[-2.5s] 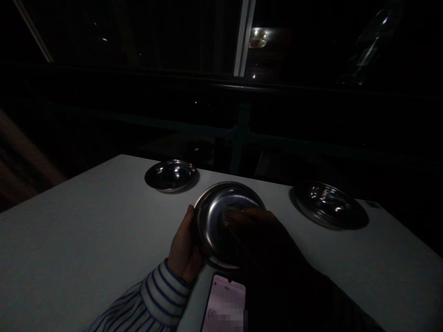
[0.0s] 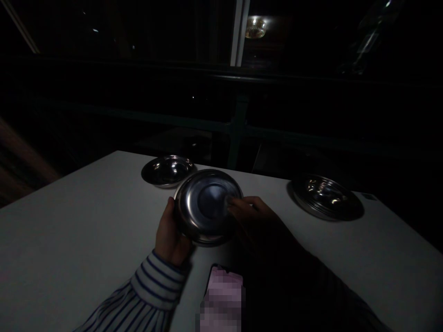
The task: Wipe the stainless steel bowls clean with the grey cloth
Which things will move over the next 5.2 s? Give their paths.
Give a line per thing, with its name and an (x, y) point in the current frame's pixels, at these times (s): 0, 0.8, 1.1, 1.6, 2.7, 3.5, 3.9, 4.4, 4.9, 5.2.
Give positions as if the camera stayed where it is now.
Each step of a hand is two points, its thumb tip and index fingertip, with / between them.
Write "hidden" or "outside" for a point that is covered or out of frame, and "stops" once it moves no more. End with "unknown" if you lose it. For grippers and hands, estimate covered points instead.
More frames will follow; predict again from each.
stainless steel bowl: (208, 207) (211, 205) (214, 205) (221, 213) (221, 218) (225, 221) (223, 218) (223, 220) stops
grey cloth: (233, 206) hidden hidden (219, 227) (236, 199) (233, 196) (248, 198) (254, 197) (233, 206) (232, 204)
left hand: (179, 200)/(193, 192) (179, 197)/(191, 190) (179, 197)/(193, 190) (188, 198)/(203, 195) (194, 200)/(209, 198) (200, 204)/(214, 200) (198, 202)/(210, 199) (197, 203)/(211, 201) stops
right hand: (234, 224)/(222, 214) (228, 237)/(218, 224) (228, 236)/(219, 222) (220, 242)/(207, 224) (234, 222)/(226, 198) (232, 216)/(228, 193) (260, 203)/(245, 186) (268, 195)/(257, 177) (217, 234)/(216, 207) (223, 223)/(222, 198)

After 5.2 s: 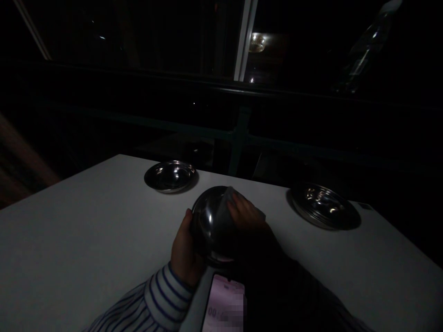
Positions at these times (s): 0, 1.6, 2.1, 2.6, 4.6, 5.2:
stainless steel bowl: (222, 227) hidden (233, 229) hidden (231, 231) (233, 231)
grey cloth: (235, 211) (236, 213) (234, 219) (228, 225) (242, 201) (223, 228)
right hand: (226, 230)/(226, 204) (221, 237)/(220, 211) (222, 239)/(217, 216) (212, 252)/(205, 225) (245, 210)/(234, 195) (211, 255)/(201, 234)

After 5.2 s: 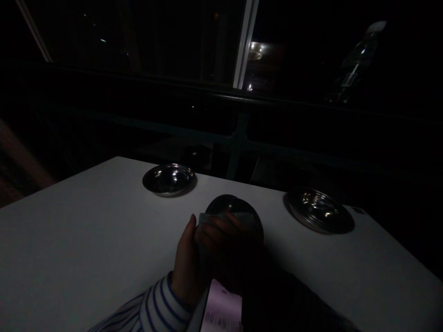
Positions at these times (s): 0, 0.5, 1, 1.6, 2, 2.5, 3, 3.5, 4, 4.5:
stainless steel bowl: (231, 235) (220, 230) (210, 214) (224, 229) (229, 234) (236, 235) (230, 235) (214, 220) (216, 226) (216, 222)
grey cloth: (221, 232) (216, 237) (233, 227) (220, 237) (246, 208) (225, 236) (242, 208) (243, 205) (222, 234) (238, 223)
left hand: (203, 217)/(213, 226) (198, 216)/(210, 214) (183, 211)/(191, 200) (200, 217)/(211, 217) (207, 217)/(219, 219) (207, 222)/(214, 228) (205, 213)/(222, 215) (183, 207)/(201, 197) (187, 214)/(203, 205) (188, 211)/(203, 201)
right hand: (209, 259)/(199, 237) (203, 268)/(192, 250) (218, 247)/(205, 238) (210, 264)/(201, 238) (248, 213)/(240, 194) (212, 266)/(201, 240) (244, 215)/(235, 195) (246, 215)/(242, 187) (204, 263)/(191, 245) (228, 239)/(221, 217)

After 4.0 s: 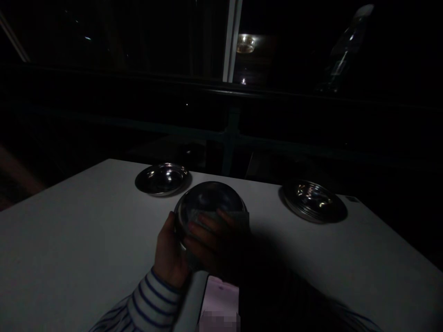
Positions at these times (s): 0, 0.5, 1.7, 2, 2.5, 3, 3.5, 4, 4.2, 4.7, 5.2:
stainless steel bowl: (211, 222) (211, 218) (211, 221) (212, 221) (215, 222) (221, 223) (220, 226) (216, 223) (221, 226) (221, 227) (226, 230)
grey cloth: (216, 231) (232, 218) (220, 233) (223, 233) (220, 240) (223, 240) (239, 211) (235, 216) (217, 249) (218, 245) (222, 240)
left hand: (181, 212)/(197, 202) (182, 209)/(197, 199) (182, 209)/(201, 202) (183, 209)/(201, 203) (185, 208)/(204, 202) (192, 207)/(211, 201) (189, 206)/(208, 201) (187, 206)/(205, 202) (191, 206)/(210, 203) (193, 208)/(212, 202) (198, 210)/(216, 207)
right hand: (199, 260)/(185, 243) (222, 235)/(215, 213) (208, 255)/(204, 220) (212, 249)/(208, 216) (206, 257)/(200, 222) (205, 263)/(195, 229) (224, 233)/(219, 205) (221, 242)/(217, 213) (207, 268)/(196, 238) (208, 261)/(197, 233) (208, 257)/(198, 231)

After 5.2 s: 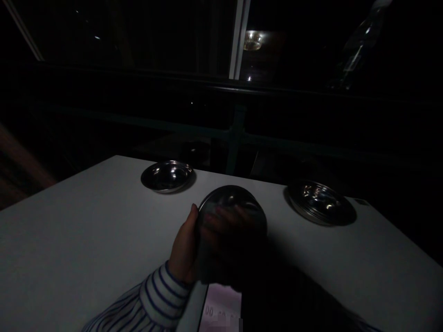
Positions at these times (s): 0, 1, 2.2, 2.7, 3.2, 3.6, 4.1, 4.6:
stainless steel bowl: (230, 229) (232, 233) (211, 215) (224, 237) (230, 233) (224, 234) (213, 217) (214, 222)
grey cloth: (226, 239) (242, 200) (234, 216) (240, 203) (219, 243) (246, 204) (219, 235) (240, 202)
left hand: (202, 208)/(220, 205) (201, 207)/(224, 222) (182, 202)/(193, 195) (205, 206)/(219, 208) (206, 208)/(218, 220) (202, 205)/(214, 206) (185, 203)/(195, 200) (188, 200)/(202, 197)
right hand: (212, 256)/(202, 229) (241, 211)/(233, 195) (224, 239)/(218, 224) (245, 209)/(234, 189) (202, 269)/(188, 241) (248, 201)/(238, 184) (204, 258)/(195, 233) (240, 210)/(240, 185)

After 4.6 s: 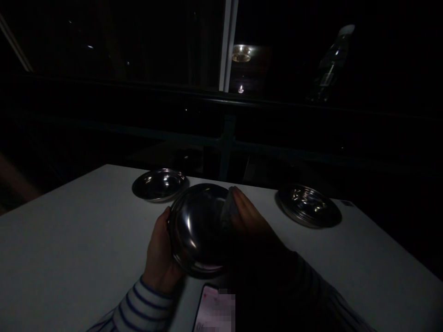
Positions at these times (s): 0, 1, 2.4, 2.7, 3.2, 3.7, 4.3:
stainless steel bowl: (205, 230) (225, 241) (210, 224) (227, 221) (247, 227) (245, 226) (244, 230)
grey cloth: (230, 208) (219, 234) (299, 208) (325, 247) (323, 255) (315, 251) (281, 229)
left hand: (179, 208)/(192, 206) (196, 215)/(204, 217) (182, 204)/(191, 203) (218, 206)/(214, 236) (274, 246)/(269, 254) (282, 260)/(265, 254) (278, 202)/(270, 208)
right hand: (230, 217)/(229, 192) (199, 258)/(195, 220) (303, 197)/(292, 195) (330, 230)/(316, 225) (334, 236)/(317, 233) (330, 228)/(312, 231) (325, 198)/(296, 196)

